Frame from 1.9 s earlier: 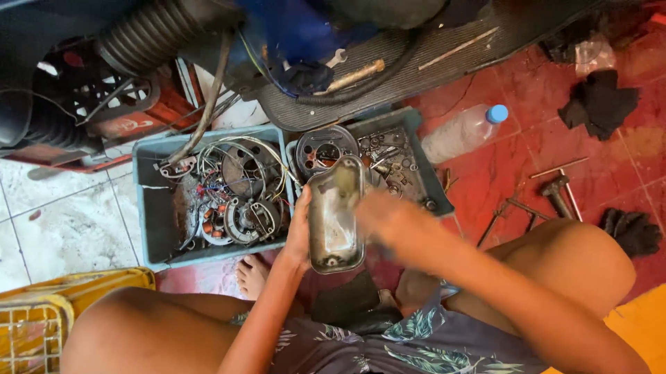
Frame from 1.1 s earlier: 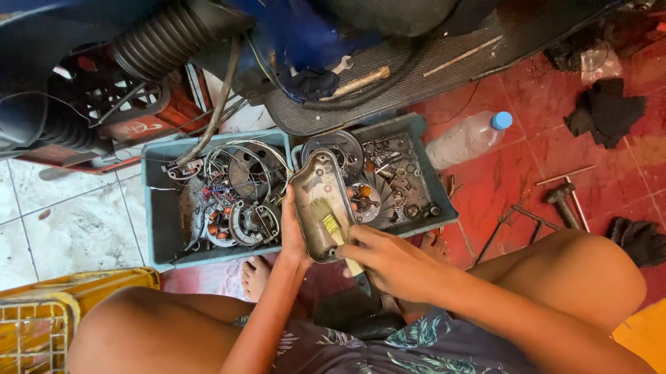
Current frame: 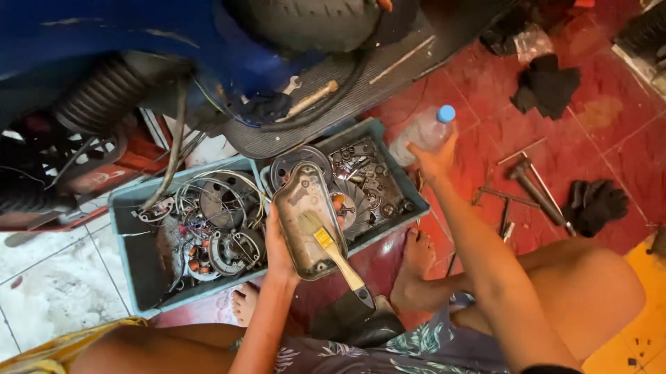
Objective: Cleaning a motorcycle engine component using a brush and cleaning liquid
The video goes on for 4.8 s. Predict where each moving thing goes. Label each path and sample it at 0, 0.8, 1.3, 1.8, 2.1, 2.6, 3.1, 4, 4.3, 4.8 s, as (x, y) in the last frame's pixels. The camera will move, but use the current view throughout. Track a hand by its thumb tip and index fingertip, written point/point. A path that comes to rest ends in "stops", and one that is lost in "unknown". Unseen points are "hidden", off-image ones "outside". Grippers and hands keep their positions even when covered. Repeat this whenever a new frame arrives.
metal engine valve cover: (310, 220) (296, 222) (306, 231) (305, 229) (304, 228) (302, 228) (300, 228) (304, 228) (301, 227) (286, 227)
paintbrush with yellow band: (335, 255) (325, 254) (333, 265) (332, 261) (330, 259) (330, 259) (329, 255) (332, 256) (328, 258) (315, 253)
plastic bottle with blue cap: (419, 136) (383, 136) (434, 174) (440, 179) (448, 173) (457, 176) (468, 176) (467, 186) (460, 185) (380, 174)
left hand: (270, 202)/(318, 194) (255, 209)/(308, 194) (273, 212)/(309, 205) (269, 209)/(306, 202) (267, 211)/(304, 205) (267, 210)/(299, 203) (265, 215)/(305, 204) (269, 215)/(302, 207) (269, 213)/(301, 201) (244, 216)/(290, 196)
right hand: (408, 137)/(448, 124) (394, 155)/(367, 103) (394, 189)/(343, 172) (392, 195)/(344, 171) (397, 190)/(352, 169) (402, 187)/(360, 168) (411, 180)/(364, 159) (413, 195)/(362, 171) (411, 200)/(356, 178) (378, 192)/(349, 145)

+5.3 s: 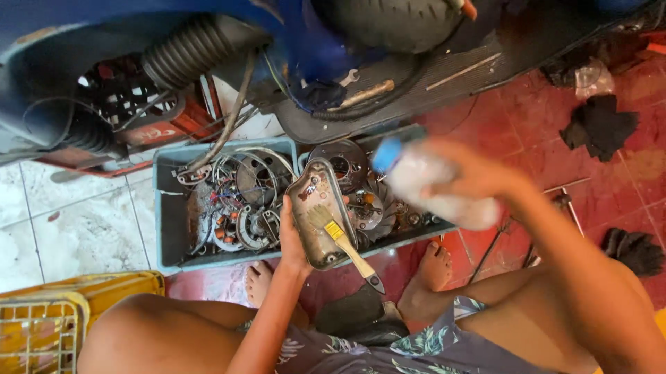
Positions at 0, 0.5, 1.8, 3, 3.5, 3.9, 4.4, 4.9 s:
metal engine valve cover: (322, 213) (326, 216) (333, 218) (340, 221) (340, 223) (331, 220) (333, 223) (328, 218)
paintbrush with yellow band: (343, 245) (348, 249) (354, 252) (358, 257) (359, 256) (353, 252) stops
plastic bottle with blue cap: (440, 187) (436, 188) (446, 215) (484, 217) (494, 208) (465, 177) (457, 152) (476, 164)
left hand: (276, 199)/(327, 187) (287, 202)/(329, 192) (299, 197)/(331, 192) (309, 199)/(339, 200) (312, 199)/(341, 203) (297, 200)/(344, 196) (302, 203)/(341, 196) (291, 202)/(339, 194)
right hand: (426, 195)/(415, 152) (423, 202)/(395, 154) (424, 230)/(398, 183) (418, 227)/(400, 196) (425, 214)/(408, 183) (430, 185)/(422, 151) (457, 161)/(488, 140) (437, 218)/(463, 209)

